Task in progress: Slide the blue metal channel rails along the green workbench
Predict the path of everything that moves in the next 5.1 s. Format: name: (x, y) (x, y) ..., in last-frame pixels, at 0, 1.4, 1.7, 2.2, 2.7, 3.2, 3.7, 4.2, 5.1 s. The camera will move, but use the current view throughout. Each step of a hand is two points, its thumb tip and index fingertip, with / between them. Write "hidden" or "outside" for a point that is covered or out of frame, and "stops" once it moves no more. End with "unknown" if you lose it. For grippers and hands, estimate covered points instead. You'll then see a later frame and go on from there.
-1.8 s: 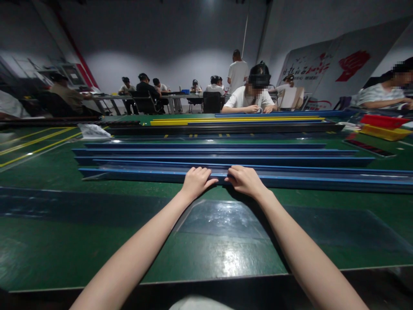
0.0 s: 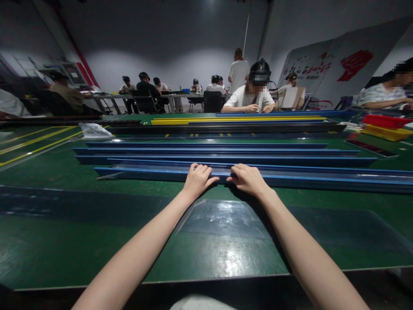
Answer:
long blue metal channel rail: (259, 177) (270, 177) stops

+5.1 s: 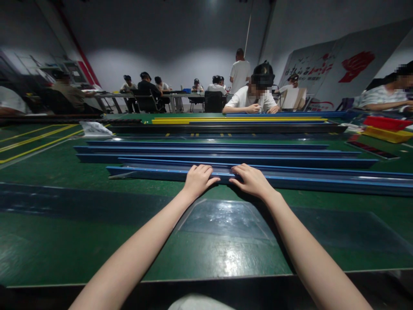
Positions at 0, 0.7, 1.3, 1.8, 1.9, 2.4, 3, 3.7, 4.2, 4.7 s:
long blue metal channel rail: (270, 178) (270, 178) (270, 178) (270, 179) (270, 179) (270, 178) (269, 178) (270, 178) (279, 179) (281, 178)
right hand: (231, 180)/(231, 175) (230, 180)/(229, 174) (230, 179)/(229, 175) (230, 180)/(229, 175) (230, 180)/(229, 175) (230, 179)/(229, 176) (230, 180)/(230, 177) (230, 174)/(231, 177) (241, 175)/(241, 178) (244, 176)/(246, 178)

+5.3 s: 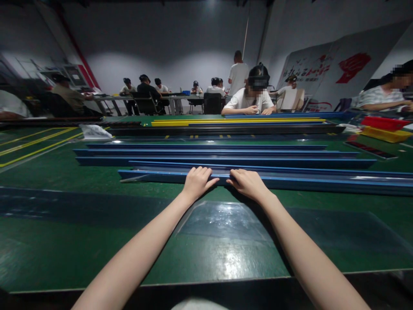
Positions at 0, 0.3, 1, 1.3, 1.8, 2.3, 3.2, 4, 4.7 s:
left hand: (219, 179)/(209, 177) (218, 179)/(209, 178) (219, 180)/(210, 178) (219, 180)/(210, 178) (216, 177)/(209, 178) (210, 173)/(203, 177) (204, 183)/(202, 181) stops
right hand: (228, 181)/(232, 179) (230, 179)/(232, 179) (242, 179)/(245, 180) (242, 180)/(244, 180) (229, 180)/(231, 181) (231, 179)/(233, 181) (237, 182)/(241, 184) (225, 189)/(220, 178) (225, 188)/(220, 177)

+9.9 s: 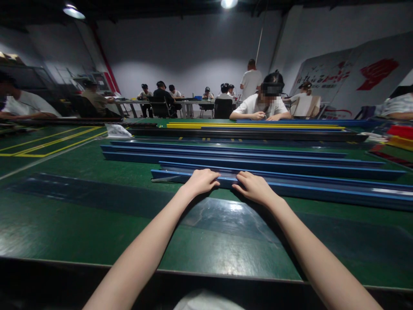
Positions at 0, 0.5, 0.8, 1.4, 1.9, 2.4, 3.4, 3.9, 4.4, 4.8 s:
left hand: (218, 183)/(220, 178) (219, 183)/(220, 178) (219, 183)/(220, 178) (219, 183)/(220, 178) (219, 183)/(219, 179) (219, 185)/(215, 185) (219, 186)/(213, 182) (218, 184)/(211, 182) (210, 184)/(206, 183) (209, 184)/(205, 185)
right hand: (234, 185)/(237, 184) (234, 185)/(237, 184) (234, 186)/(237, 184) (234, 185)/(237, 184) (234, 184)/(237, 185) (233, 185)/(239, 188) (244, 186)/(254, 191) (238, 186)/(245, 190) stops

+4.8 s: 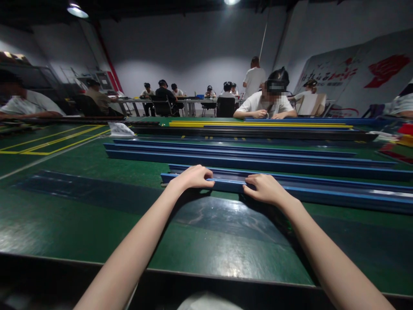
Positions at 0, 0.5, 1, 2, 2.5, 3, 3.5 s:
long blue metal channel rail: (305, 191) (291, 190) (285, 189) (281, 189) (283, 188) (287, 188) (287, 189)
left hand: (214, 183)/(209, 184) (206, 184)/(205, 181) (203, 183)/(201, 179) (196, 182)/(191, 179) (193, 182)/(187, 179) stops
right hand: (243, 186)/(249, 191) (235, 187)/(235, 185) (233, 189)/(233, 181) (223, 186)/(225, 184) (213, 185)/(220, 184) stops

